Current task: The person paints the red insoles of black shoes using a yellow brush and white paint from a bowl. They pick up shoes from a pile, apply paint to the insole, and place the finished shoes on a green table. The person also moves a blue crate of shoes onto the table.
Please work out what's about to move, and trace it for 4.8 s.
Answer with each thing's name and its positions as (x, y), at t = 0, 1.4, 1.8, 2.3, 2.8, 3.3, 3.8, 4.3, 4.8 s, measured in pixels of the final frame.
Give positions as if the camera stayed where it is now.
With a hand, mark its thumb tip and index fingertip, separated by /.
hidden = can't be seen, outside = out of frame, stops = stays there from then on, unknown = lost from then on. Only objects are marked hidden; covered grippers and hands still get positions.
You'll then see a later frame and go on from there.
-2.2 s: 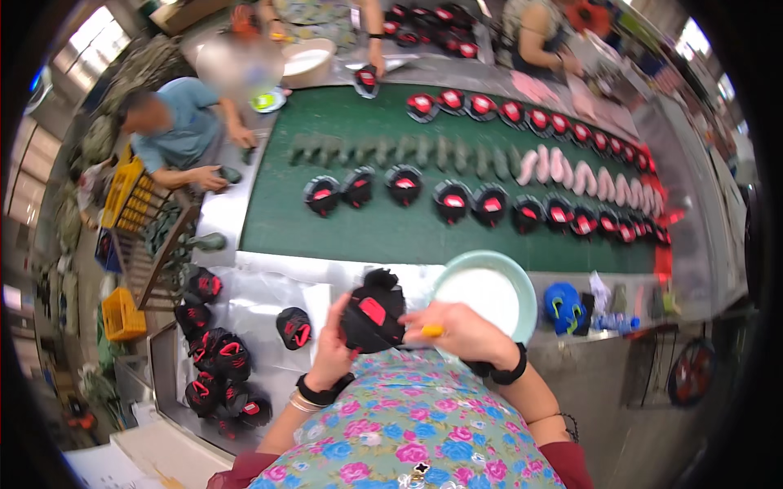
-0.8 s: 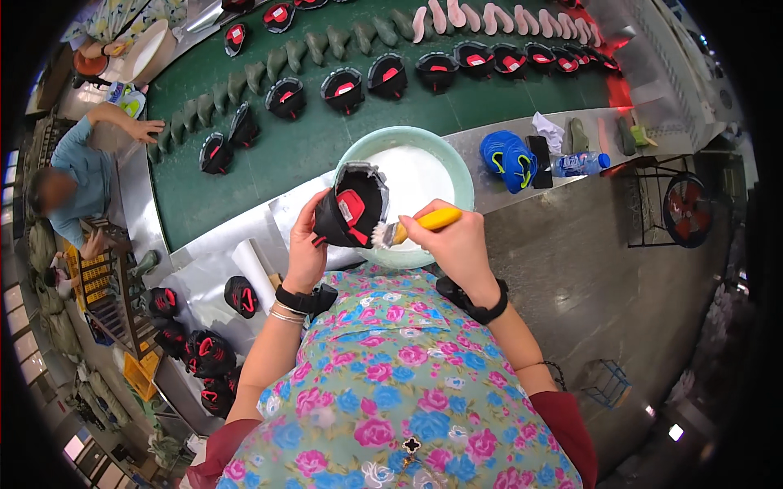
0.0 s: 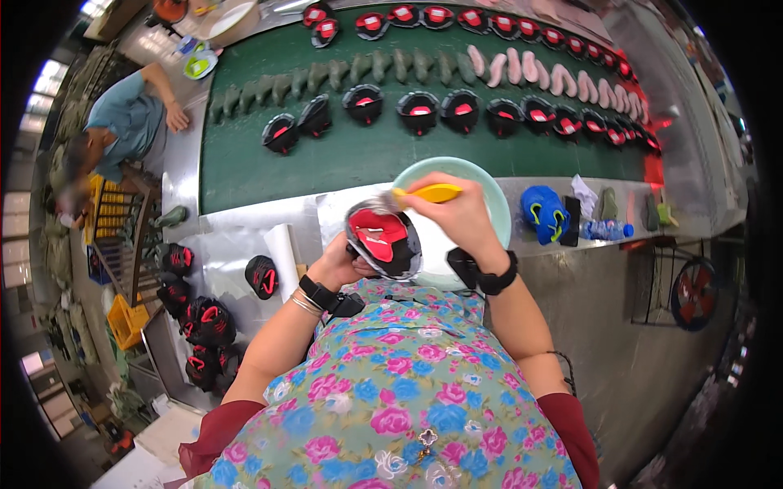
yellow-handled brush: (418, 196) (319, 199) (271, 238) (319, 270) (440, 219) (437, 233) (416, 226) (433, 249) (357, 235)
black and red shoe upper: (383, 240) (253, 141) stops
black and red shoe upper: (262, 276) (254, 272) (198, 241) (276, 261) (313, 314) (343, 270) (382, 248) (384, 222) (349, 248)
left hand: (365, 219)/(385, 228) (272, 269)/(259, 278) (233, 232)/(248, 210) (295, 280)/(298, 230) (320, 322)/(325, 306) (324, 277)/(326, 253) (359, 250)/(368, 228) (366, 236)/(365, 206) (328, 228)/(351, 235)
right hand: (409, 199)/(414, 193) (300, 196)/(311, 205) (261, 274)/(255, 243) (319, 301)/(305, 270) (440, 203)/(444, 208) (435, 235)/(439, 229) (415, 234)/(417, 220) (423, 243)/(434, 245) (355, 240)/(355, 230)

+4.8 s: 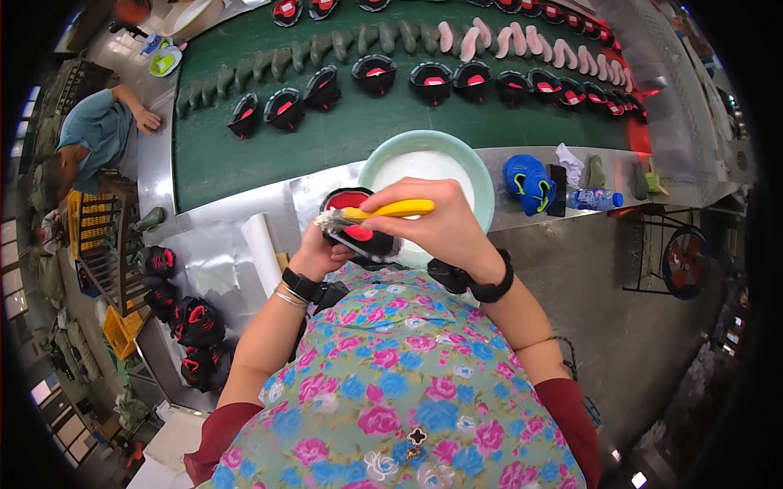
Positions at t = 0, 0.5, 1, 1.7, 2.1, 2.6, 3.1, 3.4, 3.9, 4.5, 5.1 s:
yellow-handled brush: (377, 213) (386, 171) (371, 167) (240, 142) (232, 165) (230, 171) (234, 165) (241, 173) (255, 181) (254, 186) (239, 207)
black and red shoe upper: (360, 227) (269, 192) (226, 119) stops
black and red shoe upper: hidden hidden hidden hidden hidden (270, 195) (270, 195) (270, 195) (270, 195) (270, 195) (301, 212)
black and red shoe upper: hidden hidden hidden (208, 320) (194, 251) (203, 191) stops
black and red shoe upper: hidden hidden hidden hidden (231, 244) (226, 190) stops
black and red shoe upper: hidden hidden hidden hidden hidden (222, 343) (214, 226) stops
black and red shoe upper: hidden hidden hidden hidden (202, 349) (202, 349) (215, 369) (222, 311) (222, 296) stops
black and red shoe upper: hidden hidden hidden hidden (156, 307) (156, 307) (156, 307) (156, 307) (163, 290) (170, 295) (178, 302)
black and red shoe upper: hidden hidden hidden hidden (174, 312) (174, 312) (174, 312) (174, 312) (199, 285) (197, 297) (197, 297)
left hand: (331, 206)/(357, 212) (257, 205)/(263, 200) (231, 158)/(220, 160) (176, 335)/(176, 342) (190, 268)/(190, 277) (225, 367)/(232, 369) (197, 382)/(206, 390) (205, 317)/(205, 320) (161, 281)/(161, 284) (164, 258)/(170, 266) (194, 253)/(197, 236)
right hand: (375, 219)/(374, 207) (390, 158)/(394, 163) (371, 147)/(377, 159) (227, 152)/(247, 167) (218, 176)/(238, 184) (218, 179)/(237, 186) (224, 172)/(242, 180) (231, 175)/(247, 184) (241, 179)/(258, 188) (244, 192)/(256, 199) (242, 249)/(231, 215)

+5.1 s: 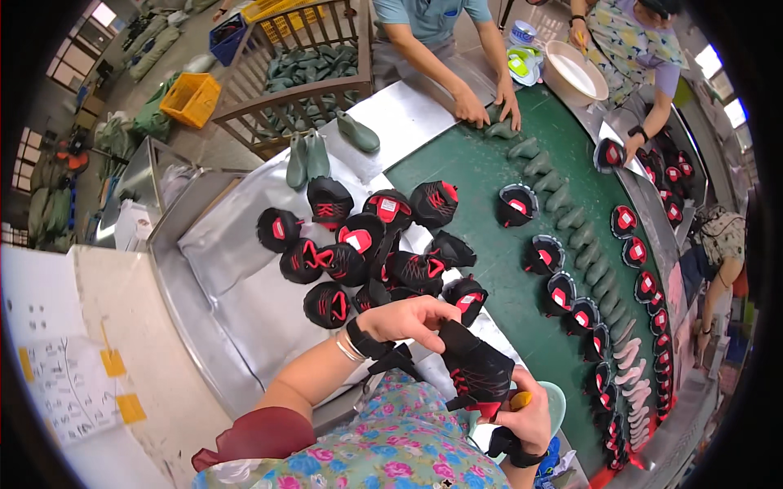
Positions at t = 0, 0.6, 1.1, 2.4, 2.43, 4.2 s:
yellow-handled brush: (519, 401) (527, 435) (531, 472) (517, 462) (518, 463) (536, 405)
black and red shoe upper: (475, 367) (499, 383) (454, 434) (504, 417) (506, 416) (511, 197)
left hand: (439, 355)/(455, 341) (484, 421)/(525, 384) (457, 453)/(498, 443) (502, 419)/(523, 403) (504, 419)/(524, 403) (458, 193)/(438, 175)
right hand: (476, 418)/(495, 373) (490, 441)/(515, 417) (530, 463)/(527, 454) (520, 458)/(515, 460) (521, 460)/(516, 462) (545, 400)/(535, 405)

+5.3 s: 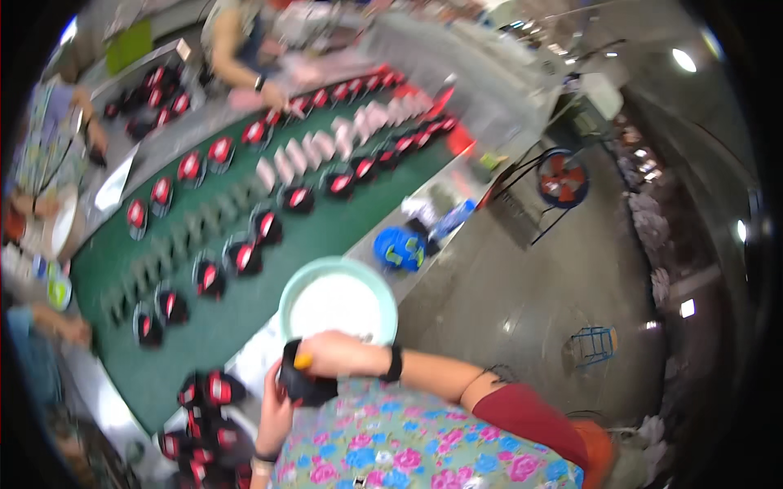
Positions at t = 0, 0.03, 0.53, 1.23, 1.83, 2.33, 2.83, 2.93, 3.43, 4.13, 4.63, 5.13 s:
yellow-handled brush: (303, 361) (307, 353) (351, 329) (378, 319) (386, 307) (351, 330) (309, 333) (307, 332) (278, 329) (274, 352) (312, 393) (342, 329)
black and red shoe upper: (306, 373) (311, 379) (326, 398) (341, 345) (329, 346) (310, 375) (141, 359) (143, 348) stops
black and red shoe upper: (221, 389) (221, 389) (221, 389) (221, 389) (221, 389) (221, 389) (221, 389) (221, 389) (221, 389) (256, 342) (296, 385) (311, 420)
left hand: (294, 393)/(283, 362) (297, 398)/(286, 366) (315, 418)/(299, 394) (324, 364)/(308, 340) (304, 359)/(319, 353) (287, 373)/(296, 378) (154, 369)/(143, 372) (163, 362)/(157, 372) (211, 397)/(200, 393) (256, 395)/(229, 378) (295, 416)/(265, 384) (305, 430)/(295, 405)
right hand: (310, 365)/(306, 361) (312, 362)/(310, 358) (349, 332)/(349, 327) (371, 319)/(377, 315) (381, 307)/(385, 304) (346, 332)/(351, 331) (305, 330)/(311, 330) (303, 329)/(309, 329) (258, 319)/(268, 330) (265, 376)/(256, 362) (312, 413)/(307, 401) (335, 329)/(343, 328)

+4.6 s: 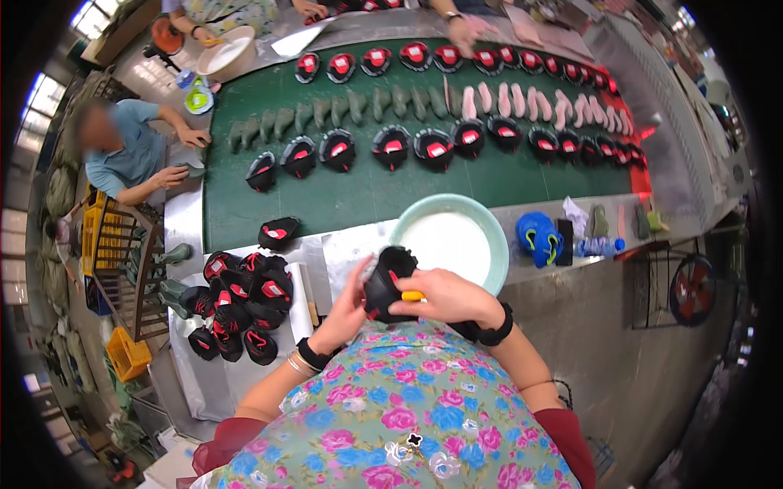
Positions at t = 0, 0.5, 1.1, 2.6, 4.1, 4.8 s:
yellow-handled brush: (412, 296) (471, 262) (471, 264) (448, 253) (336, 217) (333, 259)
black and red shoe upper: (390, 284) (377, 323) (399, 281) (372, 265) (249, 180) (249, 180)
black and red shoe upper: (279, 232) (279, 232) (279, 232) (279, 232) (295, 209) (311, 233)
left hand: (374, 307)/(371, 259) (371, 326)/(383, 297) (386, 276)/(395, 259) (355, 259)/(367, 260) (287, 215)/(281, 209) (305, 256)/(290, 211)
right hand: (397, 313)/(400, 300) (467, 258)/(472, 263) (465, 265)/(469, 260) (440, 247)/(443, 250) (327, 216)/(327, 208) (312, 277)/(311, 259)

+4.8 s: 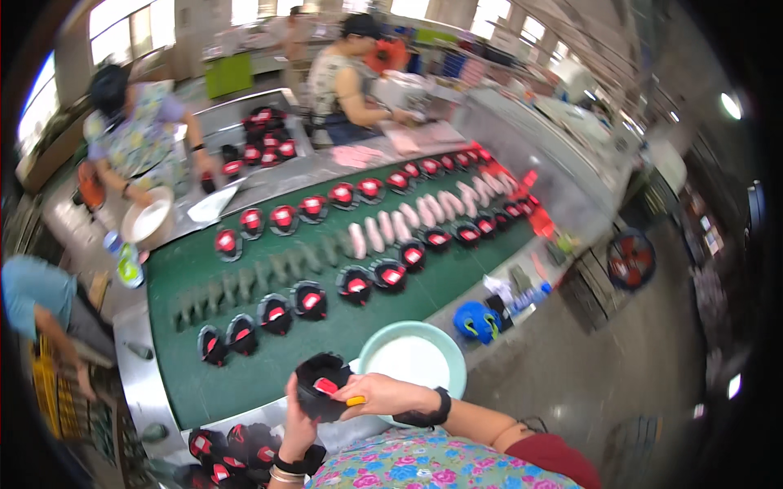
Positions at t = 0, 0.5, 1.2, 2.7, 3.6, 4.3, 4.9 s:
yellow-handled brush: (355, 400) (444, 360) (430, 379) (394, 391) (344, 381) (328, 387) (321, 415)
black and red shoe upper: (323, 386) (389, 451) (378, 417) (366, 426) (195, 358) stops
black and red shoe upper: (241, 437) (241, 437) (241, 437) (241, 437) (257, 449) (220, 403) (301, 378)
left hand: (322, 407)/(293, 373) (368, 470)/(383, 452) (366, 430)/(357, 410) (345, 420)/(356, 423) (233, 441)/(223, 437) (219, 423)/(204, 418) (310, 428)/(275, 419)
right hand: (345, 421)/(334, 407) (437, 352)/(442, 364) (427, 383)/(428, 377) (389, 392)/(394, 391) (329, 361)/(337, 369) (306, 380)/(316, 388) (308, 432)/(297, 410)

